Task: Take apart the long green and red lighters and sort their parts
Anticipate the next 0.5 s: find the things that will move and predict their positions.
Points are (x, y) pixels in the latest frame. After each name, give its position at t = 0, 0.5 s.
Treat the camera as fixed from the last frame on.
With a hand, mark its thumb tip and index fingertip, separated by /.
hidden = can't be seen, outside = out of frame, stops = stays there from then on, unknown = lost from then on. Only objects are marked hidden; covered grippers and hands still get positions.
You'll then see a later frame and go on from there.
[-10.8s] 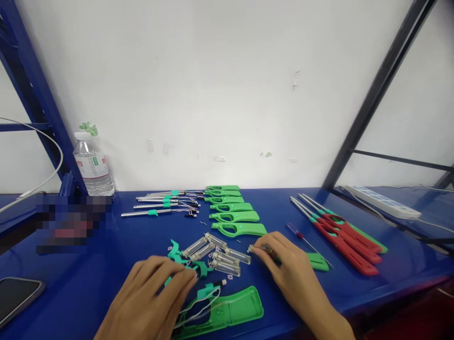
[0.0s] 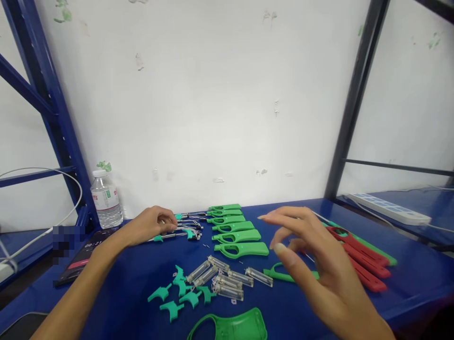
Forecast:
metal lighter nozzle assembly with teal fittings and white wires: (169, 233) (173, 245)
left hand: (184, 225)/(175, 229) (176, 243)/(171, 242)
right hand: (274, 244)/(261, 224) (269, 249)/(255, 239)

